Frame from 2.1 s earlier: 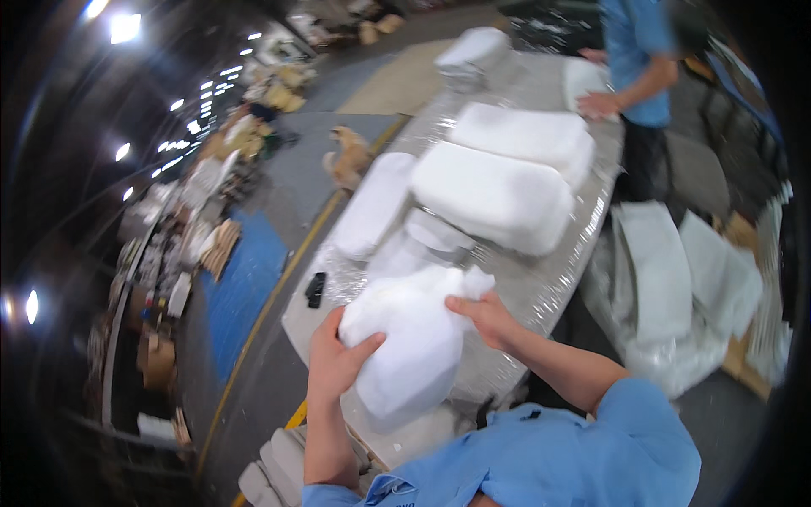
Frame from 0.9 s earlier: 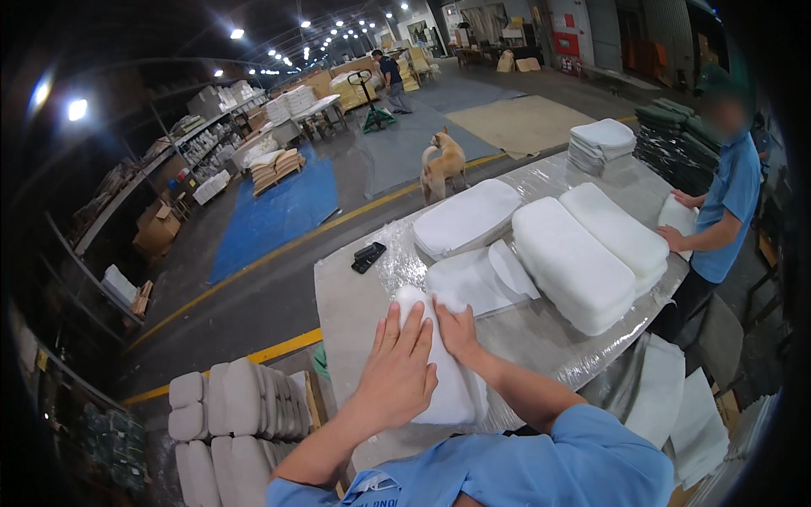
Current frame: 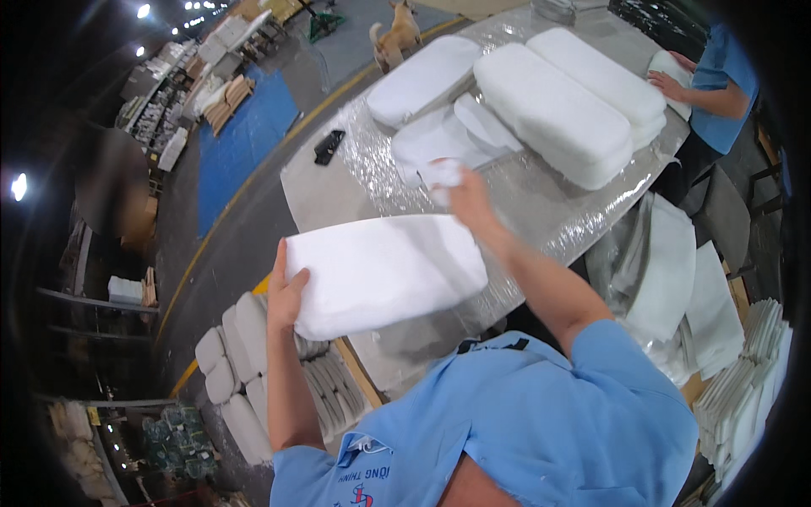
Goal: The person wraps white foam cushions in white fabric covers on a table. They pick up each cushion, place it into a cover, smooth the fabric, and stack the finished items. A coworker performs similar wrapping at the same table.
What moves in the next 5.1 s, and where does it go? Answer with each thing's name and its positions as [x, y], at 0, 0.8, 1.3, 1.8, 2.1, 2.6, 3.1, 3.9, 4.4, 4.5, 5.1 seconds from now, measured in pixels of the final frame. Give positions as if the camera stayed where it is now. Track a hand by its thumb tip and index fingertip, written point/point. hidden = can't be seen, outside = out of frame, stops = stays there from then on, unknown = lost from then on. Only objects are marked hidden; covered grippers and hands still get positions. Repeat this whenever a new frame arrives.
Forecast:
white foam cushion: [384, 273] [420, 286] [421, 291] stops
white fiber scrap: [441, 177] [509, 269] [449, 261] [422, 284] [424, 284] [424, 282] [428, 282] [426, 280] [443, 265] [461, 287] [564, 349]
left hand: [309, 273]/[289, 243] [377, 307]/[368, 294] [381, 347]/[368, 349] [365, 335]/[347, 331] [390, 305]/[361, 307] [382, 329]/[356, 332] [375, 326]/[349, 325] [373, 305]/[352, 309] [353, 306]/[336, 304] [363, 307]/[347, 306] [337, 310]/[334, 311]
right hand: [443, 191]/[434, 172] [518, 249]/[494, 255] [452, 261]/[437, 258] [422, 290]/[418, 276] [423, 292]/[420, 277] [425, 287]/[420, 276] [430, 287]/[421, 275] [430, 284]/[420, 275] [437, 273]/[438, 269] [455, 293]/[457, 291] [561, 343]/[560, 350]

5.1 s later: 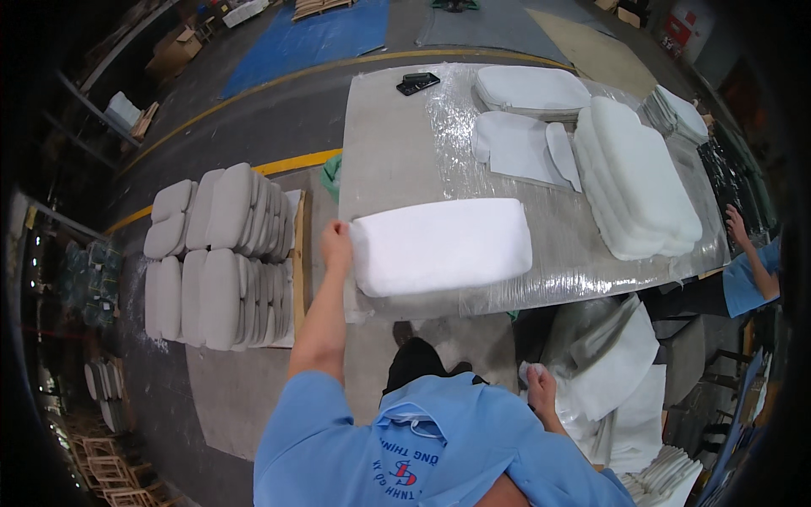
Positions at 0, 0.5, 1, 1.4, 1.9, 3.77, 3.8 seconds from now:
white fiber scrap: [528, 371] [458, 292] [337, 237] [316, 193] hidden hidden hidden
left hand: [345, 221]/[339, 222] [350, 224]/[352, 223] [342, 247]/[348, 239] [310, 193]/[310, 183] [373, 190]/[376, 184] [345, 253]/[348, 253] [347, 251]/[350, 252]
right hand: [529, 364]/[524, 371] [449, 289]/[447, 292] [332, 248]/[341, 226] [395, 235]/[407, 209] [397, 241]/[410, 223] [533, 235]/[536, 234] [529, 231]/[536, 229]

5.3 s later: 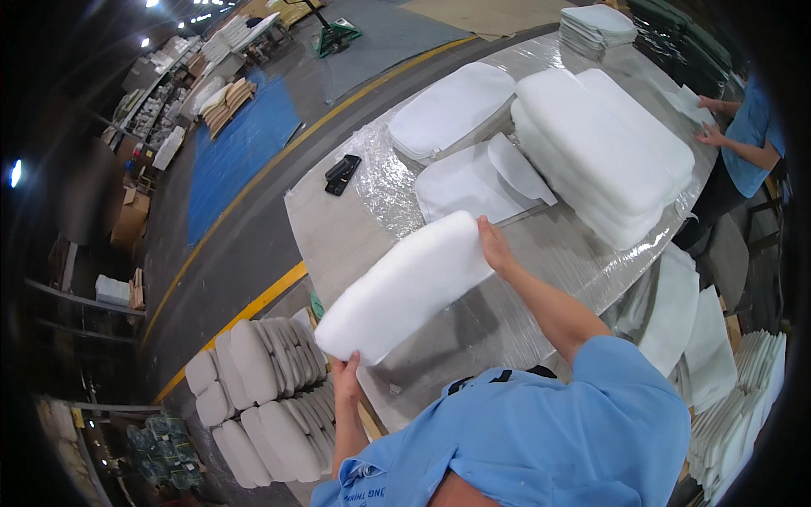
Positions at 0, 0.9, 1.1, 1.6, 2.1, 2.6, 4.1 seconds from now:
white foam cushion: [405, 288] [469, 329] [474, 329] [470, 327] [468, 326] [472, 323] [456, 316]
left hand: [355, 349]/[350, 341] [370, 329]/[380, 326] [351, 345]/[370, 341] [357, 347]/[369, 342] [439, 351]/[429, 317] [467, 353]/[467, 317] [386, 331]/[370, 328]
right hand: [480, 218]/[469, 222] [560, 273]/[556, 269] [595, 279]/[569, 279] [585, 274]/[562, 276] [585, 272]/[561, 276] [582, 268]/[558, 276] [520, 286]/[528, 255]

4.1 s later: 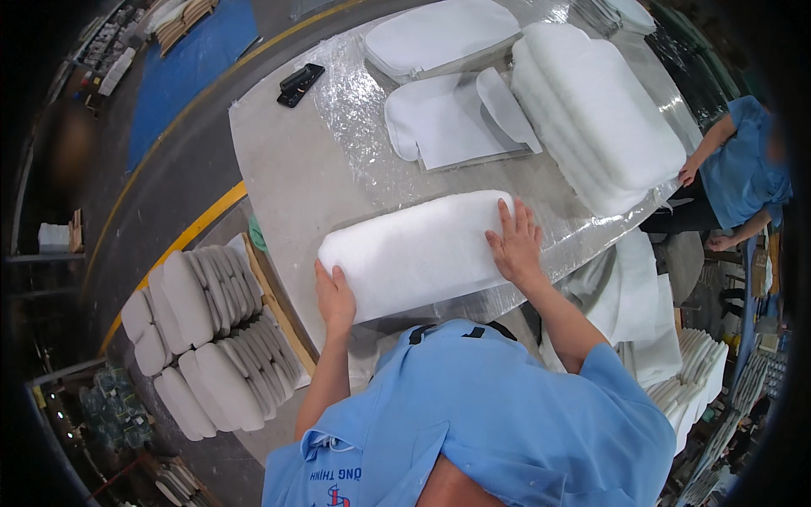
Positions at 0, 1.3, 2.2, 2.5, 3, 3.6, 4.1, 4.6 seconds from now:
white foam cushion: [418, 255] [419, 281] [416, 255] [432, 256] [432, 256] [432, 256] [432, 256] [422, 255]
white and gray fabric cover: [459, 119] [459, 119] [459, 119] [459, 115] [444, 126] [353, 200] [256, 370] [236, 396]
left hand: [334, 265]/[315, 259] [257, 303]/[286, 281] [318, 278]/[297, 274] [314, 300]/[289, 289] [341, 281]/[320, 261] [328, 247]/[232, 219] [151, 403]/[115, 400] [178, 423]/[142, 412]
right hand: [490, 230]/[504, 200] [539, 225]/[509, 223] [473, 184]/[477, 162] [440, 169]/[435, 151] [424, 117]/[425, 118] [351, 309]/[350, 295] [464, 224]/[462, 206] [482, 247]/[476, 228]

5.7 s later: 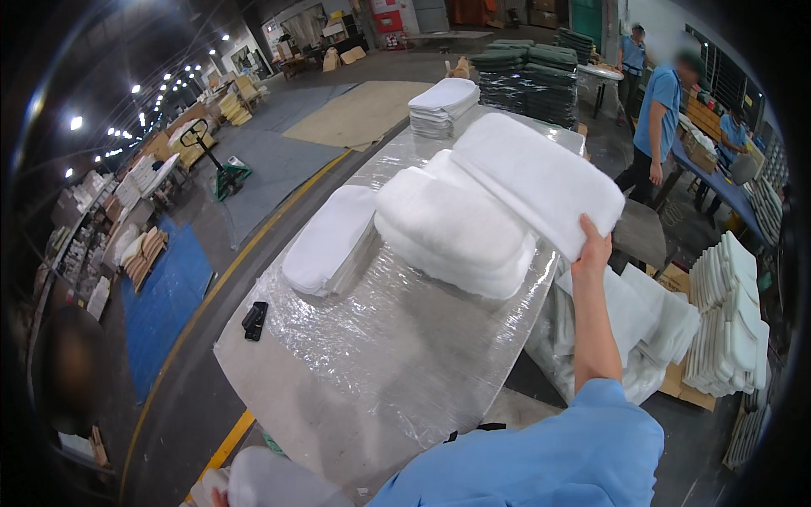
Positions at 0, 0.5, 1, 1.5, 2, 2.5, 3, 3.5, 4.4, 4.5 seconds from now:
white foam cushion: [537, 181] [427, 344] [361, 464] [303, 442] [370, 397] [497, 184] [490, 159] [484, 174] stops
white and gray fabric cover: [281, 482] [364, 466] [366, 506] [380, 503] [388, 478] [387, 416] [376, 416] [398, 403] outside outside
left hand: [256, 504]/[223, 487] [349, 447]/[319, 411] [342, 481]/[323, 453] [377, 473]/[353, 446] [355, 473]/[332, 444] [339, 423]/[309, 408] [333, 449]/[289, 437] [373, 409]/[315, 391] outside outside
right hand: [582, 214]/[592, 207] [497, 330]/[491, 308] [355, 492]/[303, 460] [422, 457]/[408, 426] [467, 416]/[455, 391] [567, 217]/[560, 210] [539, 167]/[538, 172] [438, 361]/[421, 327] outside outside

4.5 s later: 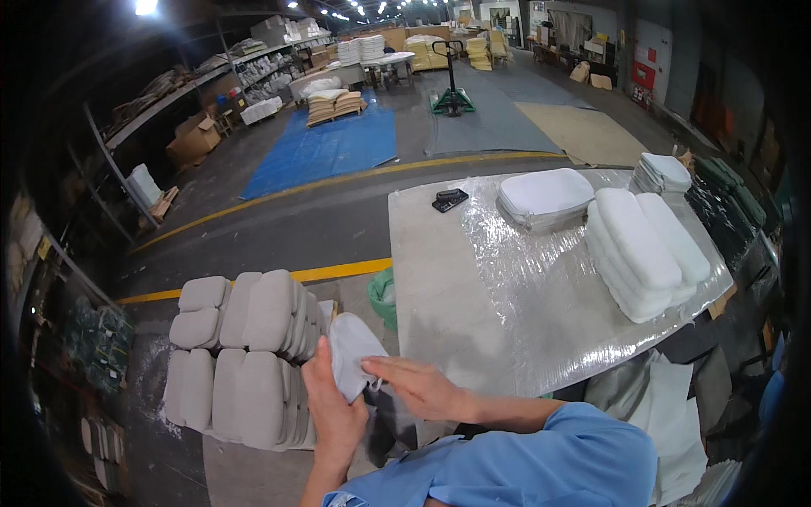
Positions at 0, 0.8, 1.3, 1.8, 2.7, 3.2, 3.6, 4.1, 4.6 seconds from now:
white and gray fabric cover: [360, 364] [431, 299] [458, 291] [460, 318] [446, 326] [426, 334] [415, 345] [399, 324] [415, 345]
left hand: [349, 387]/[317, 338] [395, 310]/[389, 274] [427, 294]/[432, 270] [434, 301]/[451, 291] [422, 308]/[430, 303] [416, 320]/[434, 307] [390, 338]/[403, 338] [383, 300]/[402, 298] [368, 361]/[388, 360]
right hand: [399, 381]/[370, 364] [399, 332]/[399, 305] [453, 306]/[451, 290] [455, 323]/[457, 313] [443, 330]/[448, 321] [418, 332]/[426, 329] [417, 330]/[423, 326] [408, 320]/[433, 302] [443, 319]/[444, 313]

